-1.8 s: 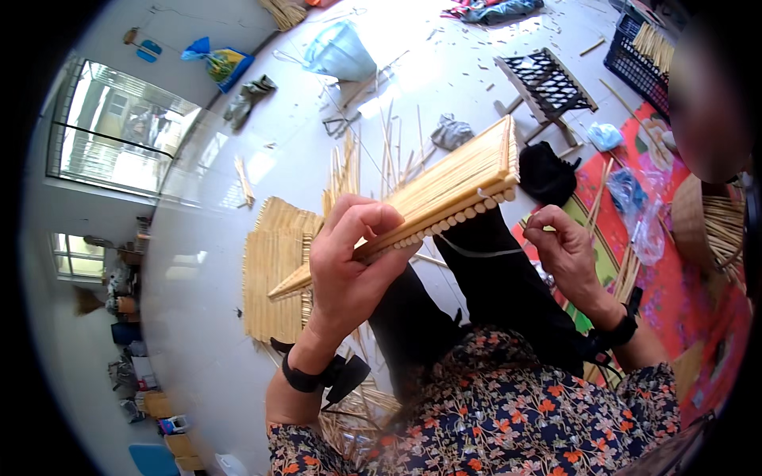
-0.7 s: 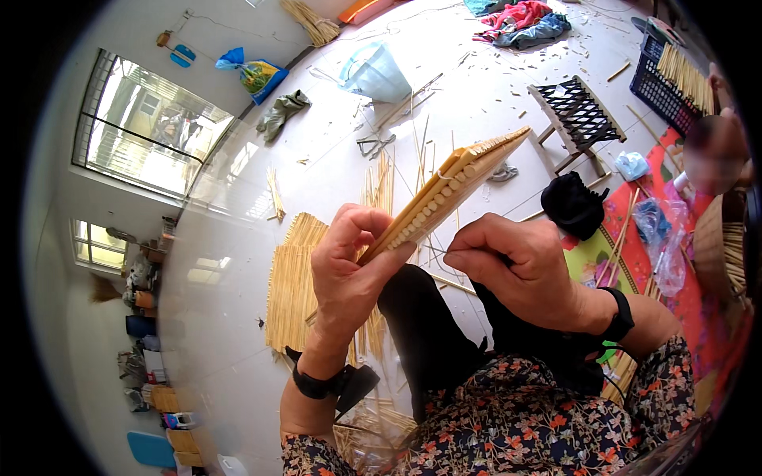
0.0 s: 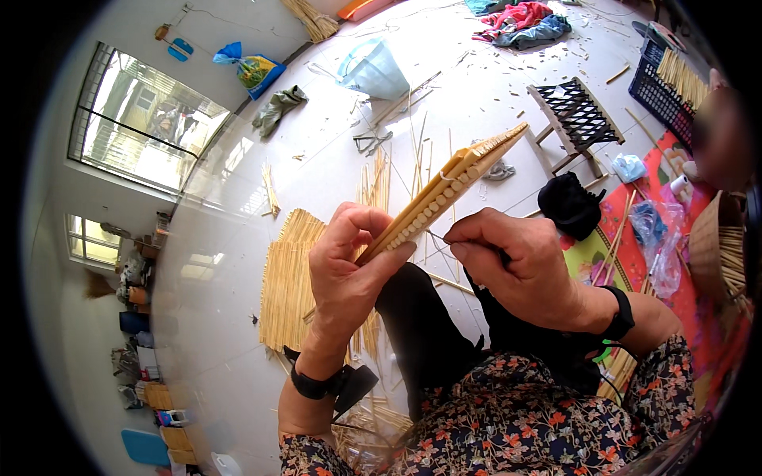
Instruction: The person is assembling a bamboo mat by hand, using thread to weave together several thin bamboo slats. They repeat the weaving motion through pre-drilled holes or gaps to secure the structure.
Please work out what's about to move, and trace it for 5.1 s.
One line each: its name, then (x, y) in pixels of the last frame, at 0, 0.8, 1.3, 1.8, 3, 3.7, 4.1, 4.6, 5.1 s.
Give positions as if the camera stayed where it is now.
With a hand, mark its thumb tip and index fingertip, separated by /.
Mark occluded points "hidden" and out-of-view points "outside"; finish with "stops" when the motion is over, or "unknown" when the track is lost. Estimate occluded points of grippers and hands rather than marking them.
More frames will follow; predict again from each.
framed bamboo slat mat: (435, 193) (463, 272) (470, 275) (477, 277) (475, 278) (478, 281) stops
needle with white thread: (437, 237) (527, 382) (529, 387) (528, 391) (538, 400) (538, 398) (537, 398) (539, 396) (536, 403)
left hand: (409, 243)/(394, 227) (472, 342)/(480, 338) unknown
right hand: (458, 246)/(456, 241) (519, 356)/(514, 350) (531, 351)/(525, 368) (534, 361)/(526, 366) (525, 372)/(525, 375) (529, 387)/(525, 371) (537, 382)/(527, 372) (552, 387)/(540, 359) (547, 394)/(535, 363)

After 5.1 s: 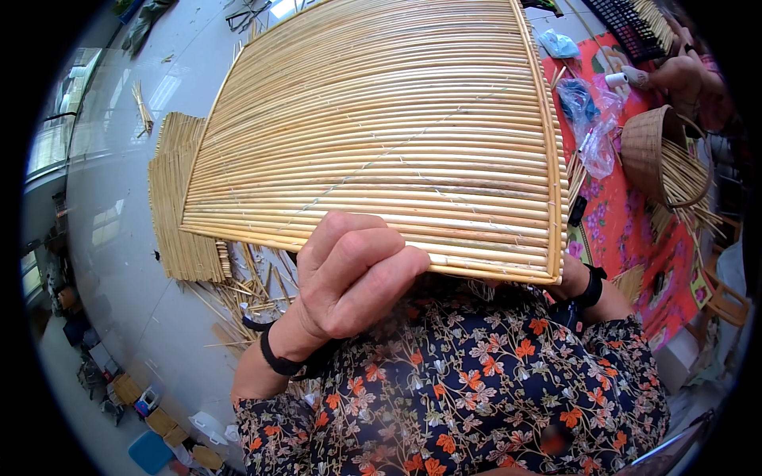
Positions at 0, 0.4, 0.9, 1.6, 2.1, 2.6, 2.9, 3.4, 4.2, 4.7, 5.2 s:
framed bamboo slat mat: (383, 129) (384, 128) (391, 130) (391, 124) (400, 100) (391, 45) (393, 40) (394, 46) outside outside outside
needle with white thread: (481, 290) (482, 287) (483, 289) (473, 277) (470, 251) (410, 169) (412, 161) (415, 192) (332, 133) (263, 155) (315, 116)
left hand: (406, 262)/(419, 248) (404, 263)/(419, 247) (409, 271)/(429, 252) (399, 261)/(421, 243) (382, 200)/(377, 169) (330, 127)/(311, 82) (323, 126)/(310, 84) (342, 146)/(319, 104) (234, 72)/(221, 36) (204, 64)/(201, 35) (236, 83)/(215, 53)
right hand: (493, 278)/(470, 238) (489, 281)/(469, 239) (488, 275)/(473, 249) (483, 278)/(467, 234) (486, 237)/(461, 231) (440, 153)/(397, 146) (440, 144)/(396, 137) (434, 156)/(391, 155) (375, 93)/(322, 92) (283, 43)/(249, 68) (309, 66)/(263, 76)

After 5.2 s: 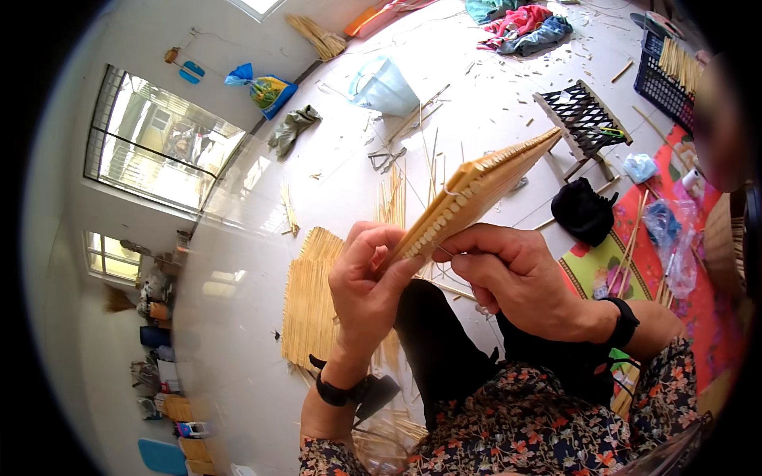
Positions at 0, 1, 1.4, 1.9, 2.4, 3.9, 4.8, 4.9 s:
framed bamboo slat mat: (462, 196) (500, 280) (500, 282) (501, 284) (503, 286) (470, 281) (496, 286) (496, 287)
needle with white thread: (458, 283) (539, 396) (535, 401) (536, 399) (533, 403) (488, 313) (516, 275) (517, 273)
left hand: (418, 256)/(407, 236) (503, 362)/(506, 351) (504, 367)/(508, 358) (504, 370)/(511, 360) (501, 374)/(509, 367) (514, 352)/(516, 343) (511, 377)/(520, 363) (510, 377)/(519, 363)
right hand: (456, 259)/(434, 259) (536, 380)/(527, 373) (533, 385)/(526, 384) (543, 374)/(536, 388) (545, 385)/(539, 399) (463, 272)/(459, 266) (550, 353)/(532, 345) (552, 355)/(545, 341)

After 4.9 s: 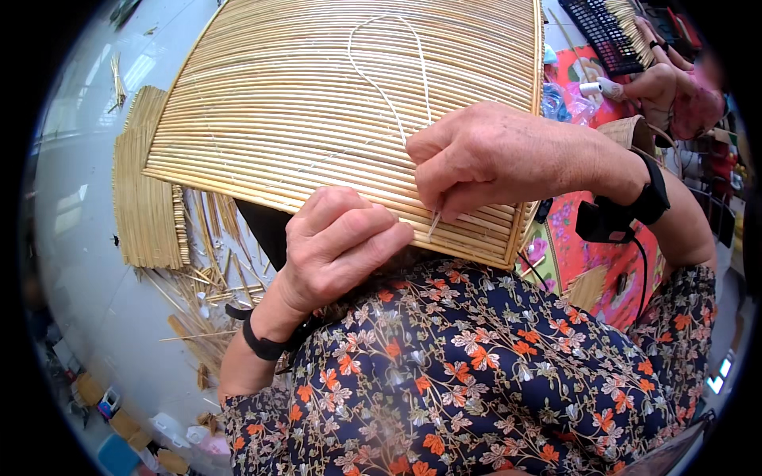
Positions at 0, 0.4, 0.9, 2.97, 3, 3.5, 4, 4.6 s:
framed bamboo slat mat: (357, 107) (356, 106) (351, 102) (349, 101) (348, 101) (346, 103) (346, 100) (332, 89)
needle with white thread: (395, 86) (388, 85) (392, 90) (405, 97) (404, 97) (392, 107) (392, 110) (392, 97)
left hand: (385, 248)/(400, 227) (384, 244)/(395, 226) (388, 235)/(397, 224) (396, 230)/(404, 218) (396, 230)/(405, 218) (386, 238)/(403, 216) (383, 240)/(404, 214) (394, 220)/(406, 194)
right hand: (451, 217)/(441, 195) (427, 197)/(428, 172) (433, 220)/(430, 198) (449, 165)/(428, 155) (446, 165)/(426, 154) (467, 222)/(456, 203) (464, 233)/(449, 211) (460, 231)/(479, 212)

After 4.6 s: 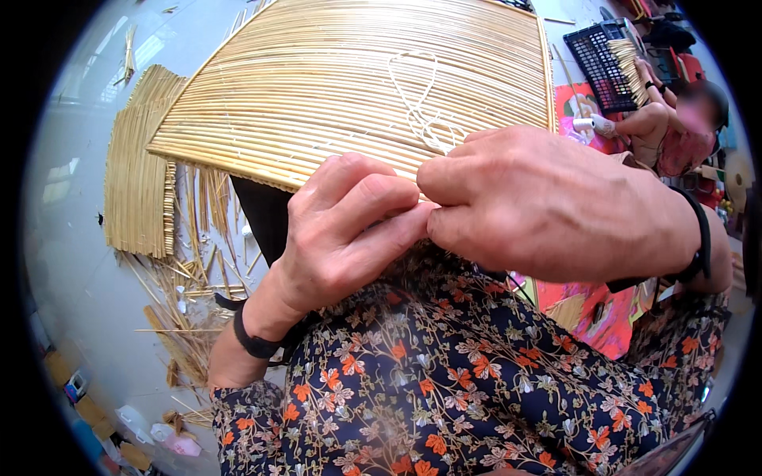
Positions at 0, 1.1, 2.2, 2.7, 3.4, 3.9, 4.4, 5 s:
framed bamboo slat mat: (367, 95) (332, 79) (343, 67) (349, 63) (341, 53) (343, 44) (426, 42) (434, 26)
needle with white thread: (426, 113) hidden hidden hidden hidden hidden (452, 58) (424, 142)
left hand: (406, 231)/(425, 206) (426, 186)/(437, 162) (435, 155)/(432, 137) (433, 145)/(433, 124) (430, 121)/(414, 106) (429, 101)/(420, 84) (454, 105)/(471, 77) (430, 66)/(437, 40)
right hand: (473, 245)/(494, 228) (535, 176)/(545, 134) (502, 146)/(504, 129) (485, 144)/(495, 127) (473, 138)/(423, 108) (457, 111)/(367, 91) (485, 152)/(480, 119) (438, 180)/(442, 180)

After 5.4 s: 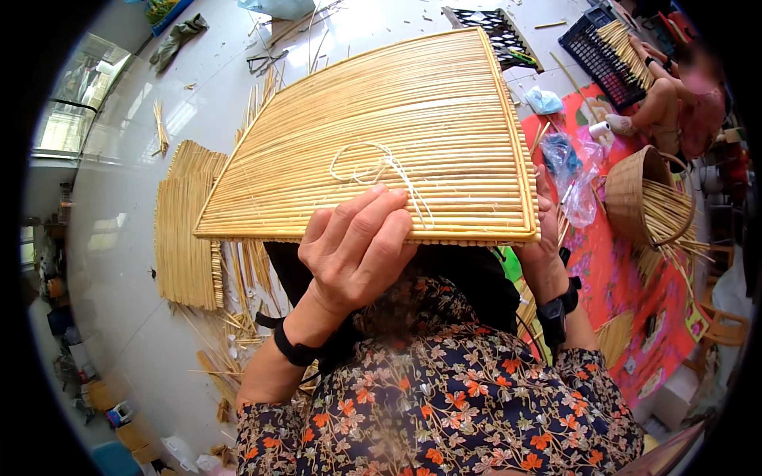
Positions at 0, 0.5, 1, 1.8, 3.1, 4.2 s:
framed bamboo slat mat: (379, 145) (378, 154) (392, 160) (397, 161) (397, 159) (407, 157)
needle with white thread: (387, 173) (400, 223) (409, 224) (426, 267) (450, 270) hidden
left hand: (401, 217)/(401, 216) (400, 233)/(398, 234) (421, 255)/(427, 243) (419, 255)/(424, 256) (437, 264)/(436, 251) (427, 250)/(446, 237)
right hand: (539, 168)/(530, 160) (558, 197)/(556, 204) (467, 258)/(445, 256) (490, 257)/(464, 252) (465, 251)/(429, 243) (487, 248)/(441, 234)

